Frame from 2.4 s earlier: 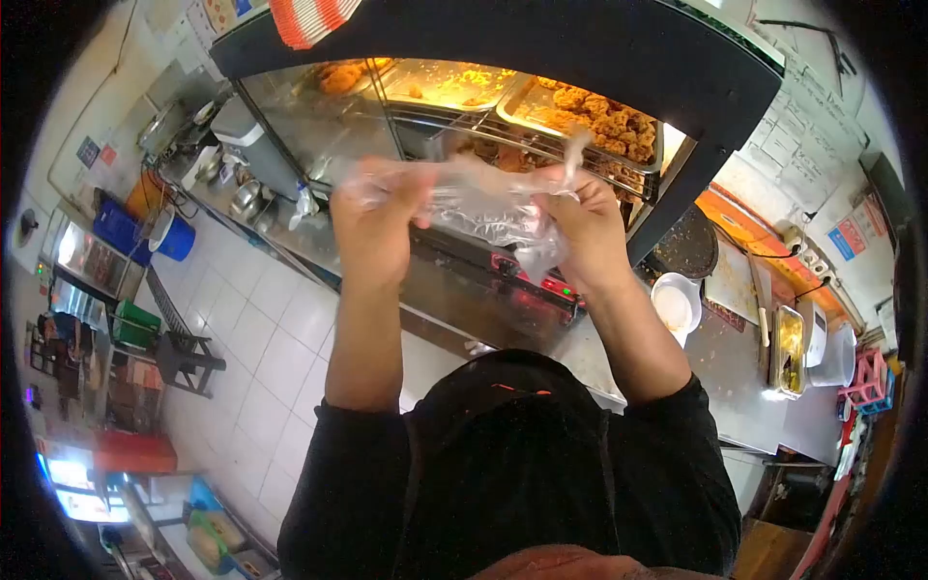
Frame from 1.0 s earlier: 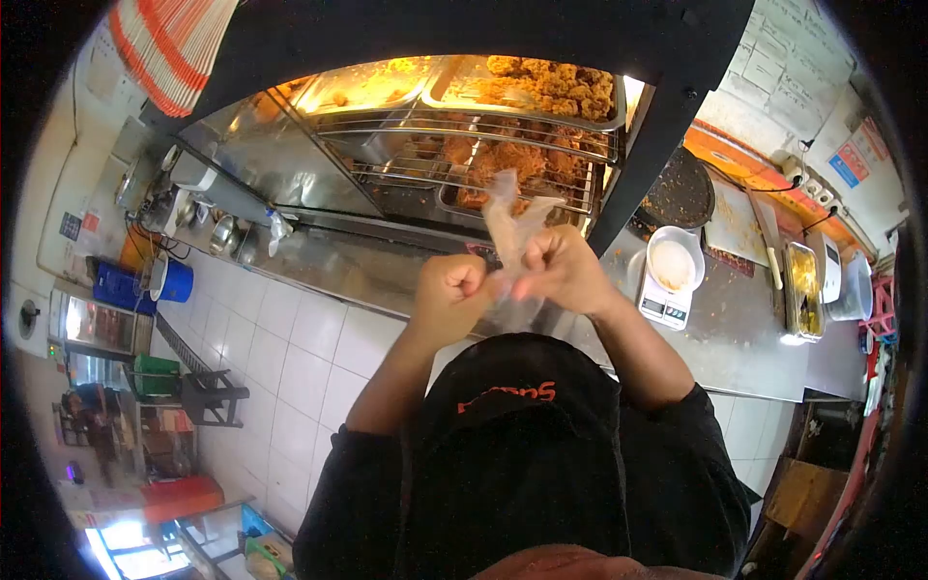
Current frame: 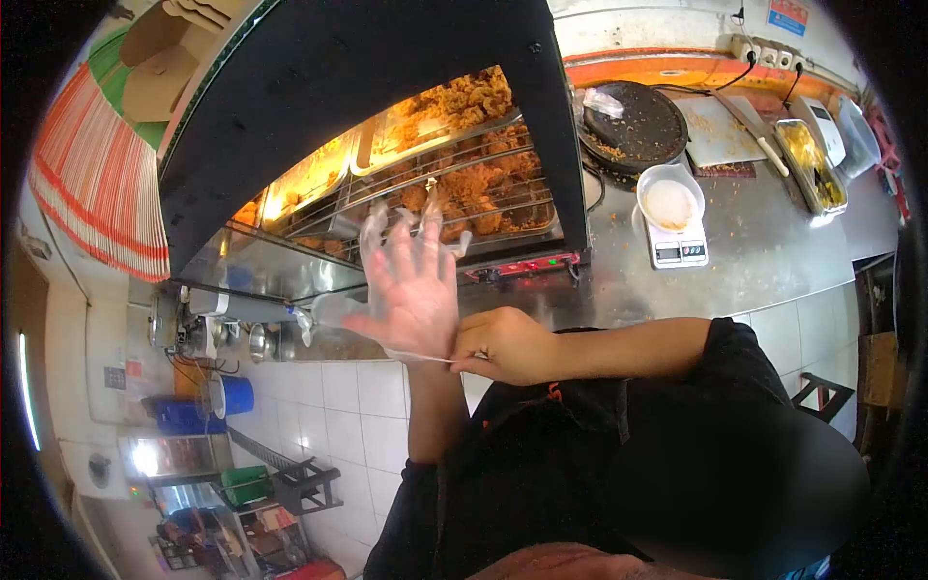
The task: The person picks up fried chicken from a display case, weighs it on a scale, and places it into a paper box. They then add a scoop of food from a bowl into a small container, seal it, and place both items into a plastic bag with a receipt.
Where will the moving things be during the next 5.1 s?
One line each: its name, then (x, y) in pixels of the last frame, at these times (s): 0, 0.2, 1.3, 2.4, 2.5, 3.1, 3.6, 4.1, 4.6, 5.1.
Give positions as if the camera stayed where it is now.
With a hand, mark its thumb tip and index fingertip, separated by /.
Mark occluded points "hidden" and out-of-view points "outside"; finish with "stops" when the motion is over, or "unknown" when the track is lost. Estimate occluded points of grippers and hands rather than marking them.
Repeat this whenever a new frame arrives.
clear plastic glove: (409, 287) (403, 265) (370, 126) (390, 115) (389, 115) (345, 141) (420, 304) (668, 214) (662, 202) (664, 203)
handful of fried chicken pieces: hidden hidden hidden hidden hidden (364, 126) (419, 235) (676, 198) (679, 196) (695, 212)
left hand: (335, 328)/(375, 239) (348, 254)/(365, 172) (418, 110)/(390, 85) (399, 94)/(370, 74) (405, 104)/(383, 82) (318, 86)/(338, 73) (381, 239)/(400, 183) (682, 188)/(672, 164) (686, 195)/(688, 185) (682, 171)/(684, 171)
right hand: (460, 372)/(465, 365) (471, 375)/(469, 366) (642, 293)/(641, 286) (652, 297)/(651, 290) (653, 297)/(651, 289) (648, 296)/(647, 288) (688, 290)/(686, 284) (748, 284)/(747, 281) (749, 273)/(748, 270) (749, 274)/(748, 271)

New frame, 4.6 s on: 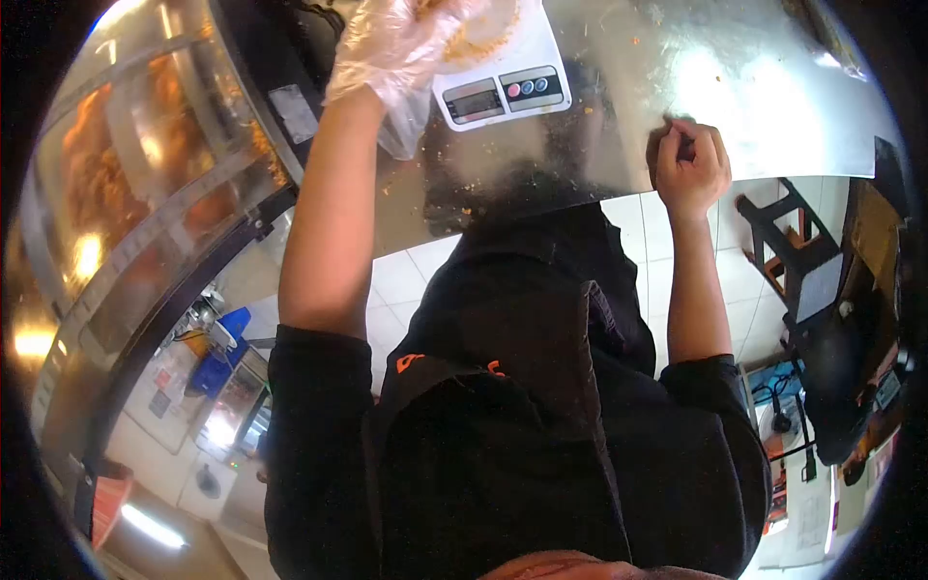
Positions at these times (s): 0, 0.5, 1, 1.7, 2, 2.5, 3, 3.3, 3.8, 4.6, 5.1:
clear plastic glove: (392, 51) (382, 63) (326, 75) (294, 130) (311, 175) (338, 162) (139, 426) (192, 424) (267, 400) (250, 400) (276, 391)
handful of fried chicken pieces: (442, 12) (483, 43) (450, 22) stops
left hand: (464, 1)/outside outside (360, 22)/outside (331, 30)/outside (374, 73)/(351, 54) (372, 90)/(351, 93) (105, 412)/(107, 425) (175, 412)/(151, 425) (256, 405)/(244, 371) (238, 405)/(229, 380) (264, 389)/(260, 374)
right hand: (676, 129)/(674, 124) (676, 129)/(674, 126) (675, 129)/(672, 126) (673, 126)/(670, 126) (674, 127)/(672, 125) (670, 131)/(670, 130) (571, 187)/(571, 178) (227, 392)/(216, 399) (133, 405)/(121, 390) unknown

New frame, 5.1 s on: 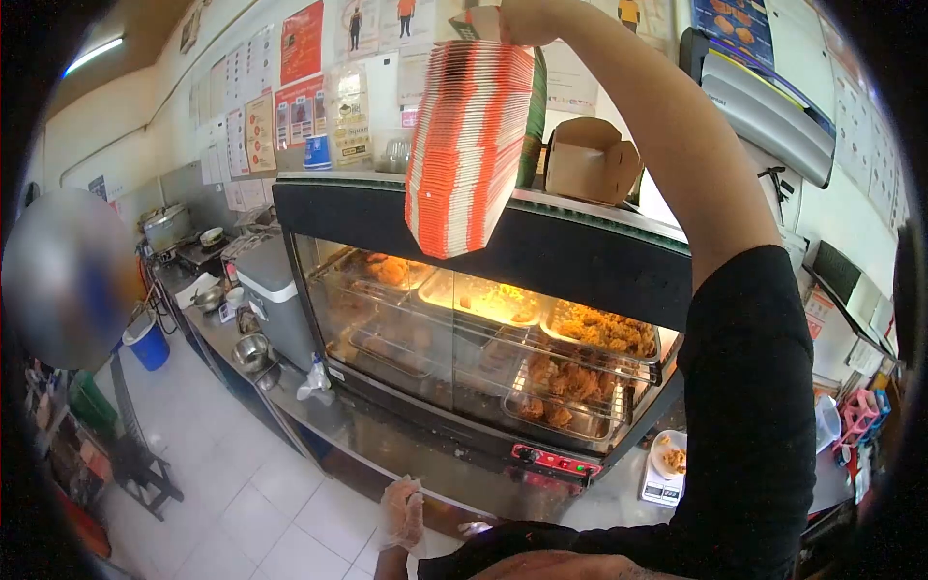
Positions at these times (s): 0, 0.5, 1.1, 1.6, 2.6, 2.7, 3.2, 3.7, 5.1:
clear plastic glove: (402, 513) (441, 514) (635, 489) (617, 508) (637, 505) (643, 503) (625, 510) (523, 557) (789, 505)
handful of fried chicken pieces: (674, 460) (674, 460) (662, 460) (652, 459) (666, 495) (657, 496) (632, 520) (542, 561) (770, 516)
translucent plastic bowl: (671, 454) (671, 454) (671, 454) (661, 453) (688, 470) (691, 468) (681, 440) (676, 459) (676, 459)
orange, white and green paper box: (486, 29) (573, 261) (604, 477) (601, 496) (615, 483) (617, 480) (607, 504) (522, 540) (766, 500)
left hand: (420, 500)/(416, 490) (460, 499)/(455, 488) (663, 460)/(655, 450) (635, 482)/(629, 489) (647, 475)/(649, 473) (653, 471)/(653, 469) (640, 481)/(644, 481) (536, 523)/(541, 517) (803, 486)/(801, 489)
right hand: (514, 40)/(520, 36) outside (708, 417)/(708, 396) (683, 456)/(676, 457) (702, 466)/(708, 451) (705, 462)/(713, 446) (695, 452)/(692, 450) (626, 452)/(628, 447) unknown

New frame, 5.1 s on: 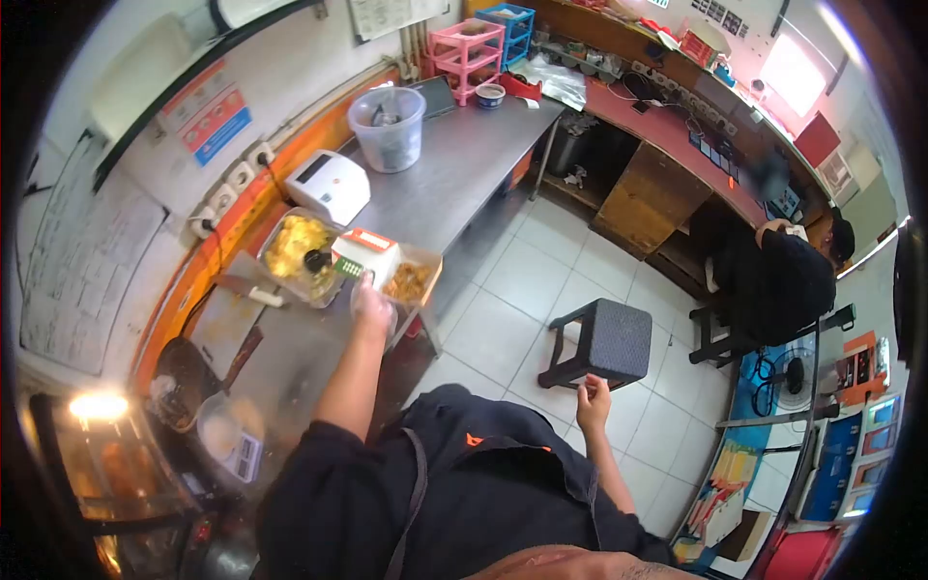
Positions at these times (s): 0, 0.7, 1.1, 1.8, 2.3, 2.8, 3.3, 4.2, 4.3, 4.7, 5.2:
clear plastic glove: (371, 307) (504, 144) (588, 138) (585, 91) hidden hidden hidden hidden hidden hidden hidden
handful of fried chicken pieces: (409, 278) (485, 133) (485, 133) (485, 133) (485, 133) (495, 134) (509, 126) hidden hidden hidden hidden
orange, white and green paper box: (387, 267) (468, 129) (468, 129) (468, 129) (468, 129) (483, 126) (506, 121) (497, 136) stops
left hand: (367, 269)/(377, 265) (506, 125)/(504, 131) (610, 125)/(613, 140) (576, 101)/(582, 91) (543, 93)/(540, 89) (475, 108)/(469, 116) (493, 110)/(491, 102) (501, 132)/(497, 136) (502, 131)/(494, 135) (517, 126)/(506, 116) (509, 130)/(502, 121)
right hand: (580, 387)/(588, 376) (622, 296)/(624, 297) (599, 151)/(600, 155) (607, 87)/(600, 90) (546, 113)/(543, 119) (512, 78)/(511, 87) (520, 101)/(515, 100) (514, 119)/(513, 120) (512, 119)/(512, 121) (511, 124)/(513, 129) (512, 122)/(497, 105)

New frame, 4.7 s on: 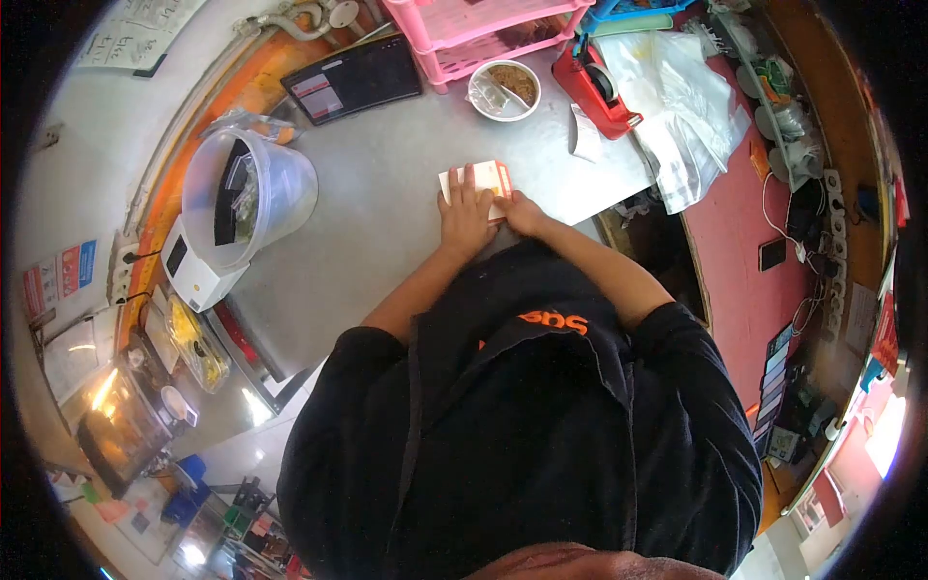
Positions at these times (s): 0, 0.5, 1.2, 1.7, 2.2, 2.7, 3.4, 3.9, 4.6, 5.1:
orange, white and green paper box: (476, 190) (470, 193) (500, 210) (470, 176) (468, 149) (441, 123) (547, 160) (561, 208) (540, 269) (533, 278)
left hand: (498, 222)/(487, 194) (484, 215)/(478, 192) (506, 214)/(470, 181) (471, 170)/(460, 164) (462, 142)/(469, 137) (423, 123)/(445, 106) (511, 185)/(582, 165) (548, 190)/(510, 116) (577, 252)/(595, 219) (549, 276)/(572, 236)
right hand: (492, 206)/(507, 197) (491, 213)/(481, 159) (514, 175)/(512, 159) (612, 101)/(623, 104) (639, 131)/(639, 135) (628, 153)/(628, 157) (562, 157)/(578, 140) (594, 248)/(654, 177) (581, 293)/(583, 248) (604, 196)/(600, 169)

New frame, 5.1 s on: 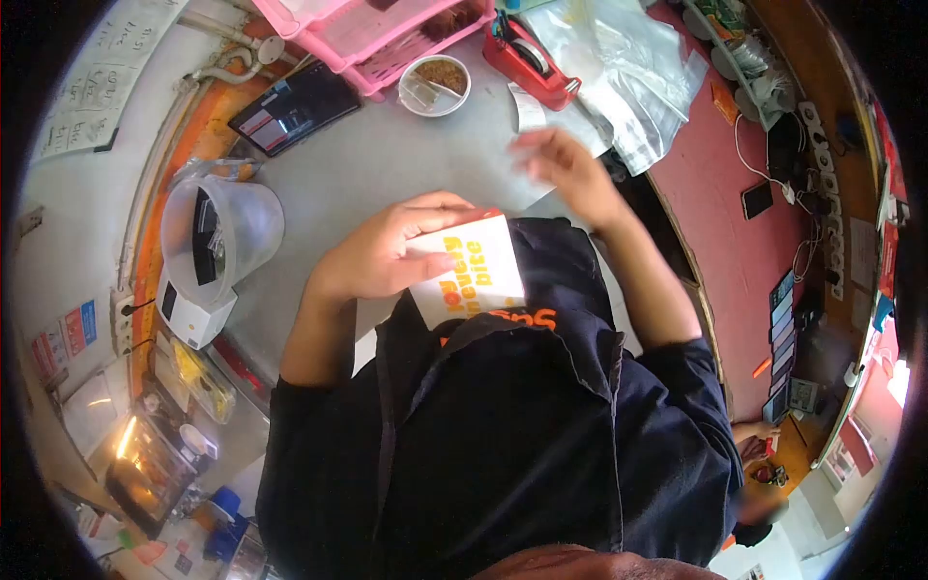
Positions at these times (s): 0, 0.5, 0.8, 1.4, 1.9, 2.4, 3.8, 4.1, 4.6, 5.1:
orange, white and green paper box: (467, 268) (450, 275) (465, 276) (461, 270) (448, 256) (481, 284) (413, 192) (407, 185) stops
left hand: (456, 266)/(484, 219) (418, 268)/(423, 235) (446, 291)/(439, 236) (448, 285)/(430, 228) (431, 290)/(411, 221) (452, 314)/(459, 246) (409, 148)/(385, 121) (430, 98)/(410, 102) (429, 166)/(404, 163) (459, 310)/(443, 327)
right hand: (526, 170)/(520, 143) (560, 77)/(567, 80) (552, 79)/(559, 80) (557, 81)/(566, 78) (581, 103)/(586, 110) (494, 301)/(512, 254) (593, 195)/(590, 193) (632, 165)/(630, 161) (683, 45)/(680, 46) outside

